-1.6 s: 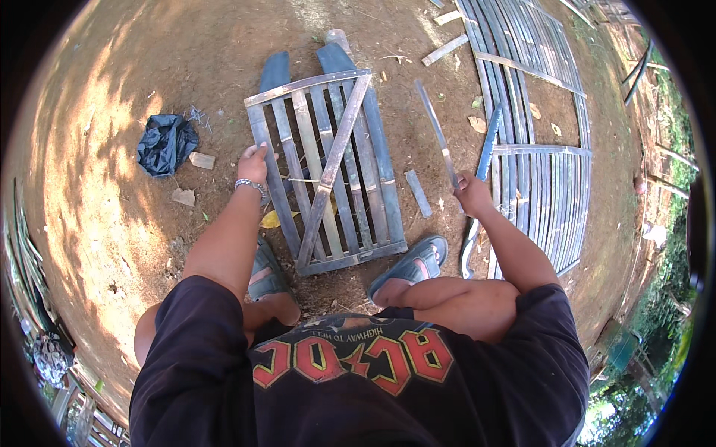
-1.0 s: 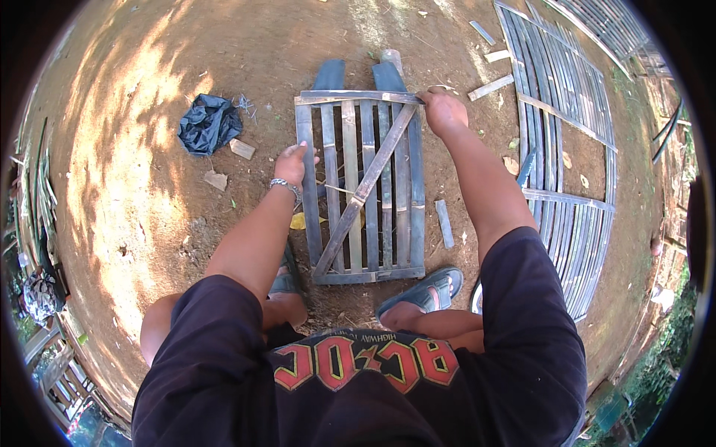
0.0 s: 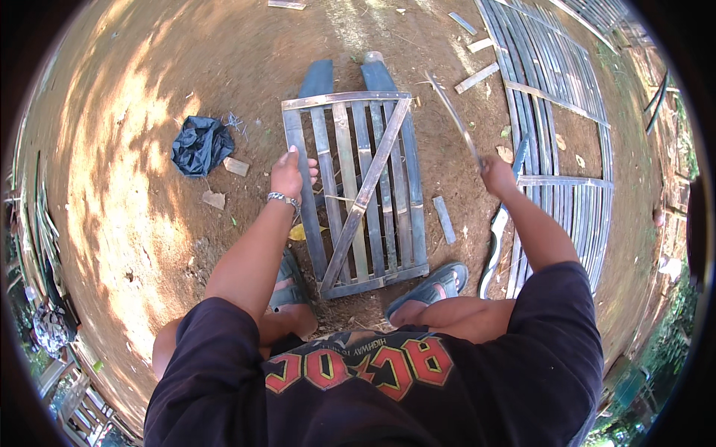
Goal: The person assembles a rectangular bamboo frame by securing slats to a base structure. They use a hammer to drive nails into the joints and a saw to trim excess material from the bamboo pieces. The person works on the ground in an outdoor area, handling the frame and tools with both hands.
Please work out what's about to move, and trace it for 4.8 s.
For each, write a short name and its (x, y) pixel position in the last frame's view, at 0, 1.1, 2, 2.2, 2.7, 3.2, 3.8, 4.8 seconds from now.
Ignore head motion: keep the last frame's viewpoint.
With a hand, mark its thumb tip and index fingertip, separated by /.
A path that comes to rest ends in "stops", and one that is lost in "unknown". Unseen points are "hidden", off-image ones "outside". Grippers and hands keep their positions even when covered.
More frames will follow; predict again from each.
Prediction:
small bamboo gate with diagonal brace: (359, 193) (468, 147) hidden hidden hidden hidden hidden hidden
long thin bamboo strip: (454, 117) hidden hidden (442, 189) stops
thin pale twig: (339, 198) (339, 198) (579, 173) (218, 168) hidden hidden hidden hidden
left hand: (293, 146)/(304, 155) (213, 122)/(274, 119) unknown
right hand: (480, 171)/(478, 160) (587, 272)/(550, 271) unknown

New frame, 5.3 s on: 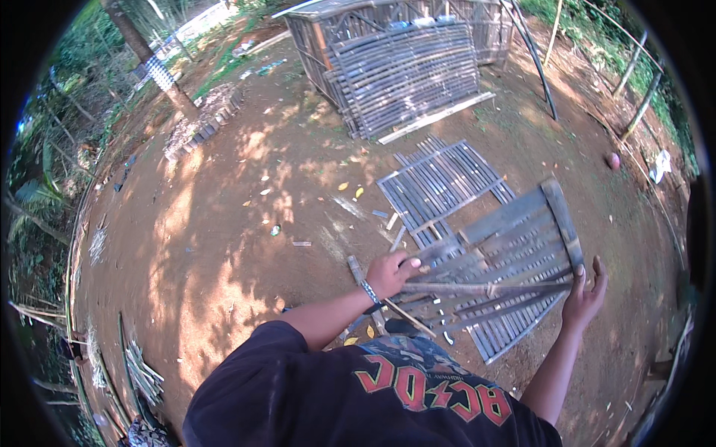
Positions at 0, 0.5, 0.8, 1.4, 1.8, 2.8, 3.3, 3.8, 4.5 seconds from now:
small bamboo gate with diagonal brace: (487, 268) (374, 151) (368, 152) (425, 165) (444, 183) (478, 218) stops
left hand: (416, 261)/(404, 267) (325, 165)/(333, 181) (327, 168)/(337, 181) (394, 144)/(392, 156) (420, 160)/(414, 172) (461, 211)/(457, 208) (460, 213)/(456, 209) (459, 214)/(457, 208) (454, 224)/(458, 221)
right hand: (580, 269)/(592, 263) (491, 395)/(492, 393) (498, 375)/(500, 374) (438, 268)/(438, 279) (446, 225)/(445, 235) (480, 242)/(485, 251) stops

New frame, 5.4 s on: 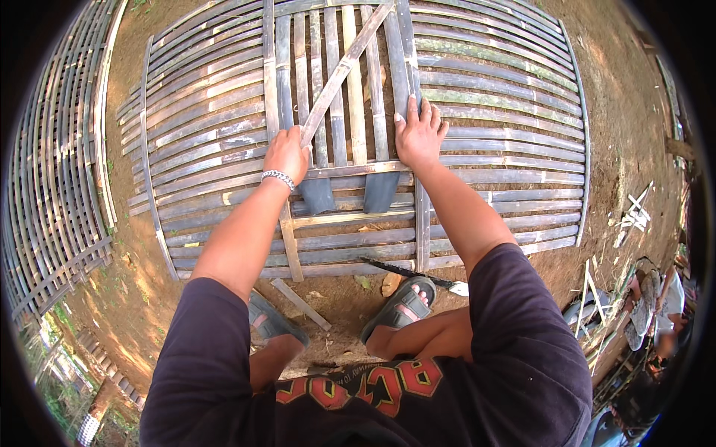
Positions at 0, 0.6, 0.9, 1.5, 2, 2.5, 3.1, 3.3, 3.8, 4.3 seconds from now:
small bamboo gate with diagonal brace: (340, 85) (341, 81) (339, 83) (338, 82) (355, 89) (349, 93) (352, 67) (351, 71) stops
thick round bamboo tube: hidden hidden hidden hidden hidden (444, 367) (410, 355) (404, 352) (390, 389) (393, 395)
left hand: (304, 149)/(297, 131) (304, 150)/(297, 132) (304, 150)/(297, 133) (298, 148)/(288, 130) (348, 178)/(350, 162) (332, 161)/(345, 147) (340, 151)/(341, 125) (341, 153)/(350, 116) (345, 151)/(357, 113) (343, 157)/(356, 118)

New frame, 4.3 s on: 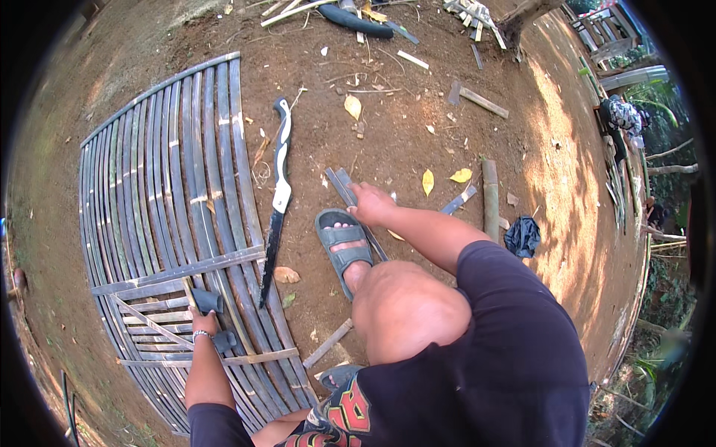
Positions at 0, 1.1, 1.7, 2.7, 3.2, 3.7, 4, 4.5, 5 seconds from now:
small bamboo gate with diagonal brace: (157, 320) (161, 319) (158, 326) (168, 342) (161, 326) (165, 321) stops
wooden-handled hammer: (479, 101) (479, 101) (479, 101) (476, 107) (396, 102) (250, 228) (178, 220) (189, 247) (206, 268)
long thin bamboo strip: (356, 212) (438, 204) (438, 188) (438, 188) hidden hidden hidden hidden hidden
short flat bamboo slat: (349, 188) (427, 194) (426, 194) (426, 194) hidden hidden hidden hidden hidden
left hand: (213, 312)/(187, 304) (221, 306)/(195, 303) (190, 309)/(177, 313) (216, 324)/(204, 329) (218, 319)/(206, 329) (218, 291)/(196, 301) unknown
right hand: (353, 212)/(354, 186) (448, 239)/(452, 207) (432, 151)/(439, 138) (466, 103)/(468, 98) (386, 102)/(382, 94) (257, 229)/(247, 222) (186, 228)/(183, 217) (199, 259)/(193, 245) (211, 265)/(203, 256)

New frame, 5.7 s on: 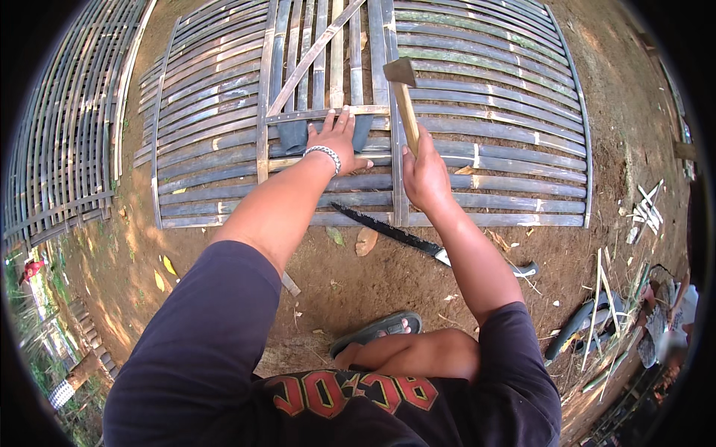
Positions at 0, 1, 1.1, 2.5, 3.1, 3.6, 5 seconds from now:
wooden-handled hammer: (408, 117) (412, 128) (412, 126) (461, 305) (304, 176) (314, 129) (433, 300)
right hand: (408, 152)/(419, 128) (426, 159)/(431, 145) (426, 155)/(431, 141) (458, 322)/(468, 320) (342, 183)/(324, 167) (341, 135)/(331, 121) (437, 330)/(456, 307)

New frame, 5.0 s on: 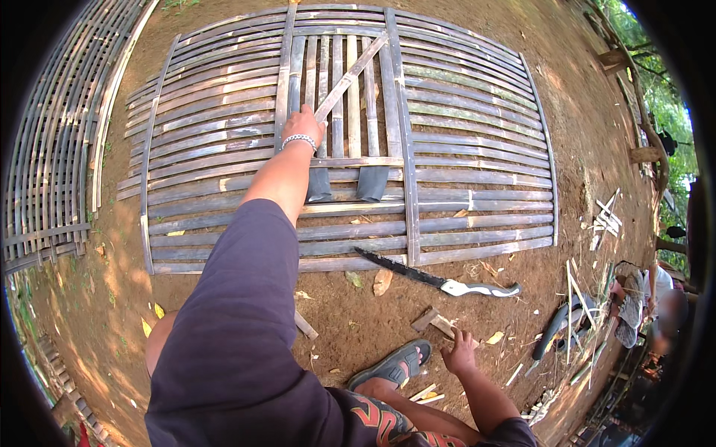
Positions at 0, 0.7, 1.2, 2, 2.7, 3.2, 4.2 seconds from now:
small bamboo gate with diagonal brace: (342, 95) (338, 95) (338, 95) (337, 86) (333, 79) (332, 76) (327, 51)
left hand: (322, 125)/(307, 113) (287, 117)/(274, 104) (289, 105)/(272, 84) (294, 124)/(270, 99) (297, 129)/(270, 104) (296, 131)/(271, 104) (284, 128)/(271, 101)
right hand: (442, 351)/(456, 328) (414, 340)/(421, 327) (356, 177)/(365, 164) (331, 45)/(341, 30) (326, 42)/(341, 34) (330, 41)/(344, 33) (336, 14)/(350, 2)

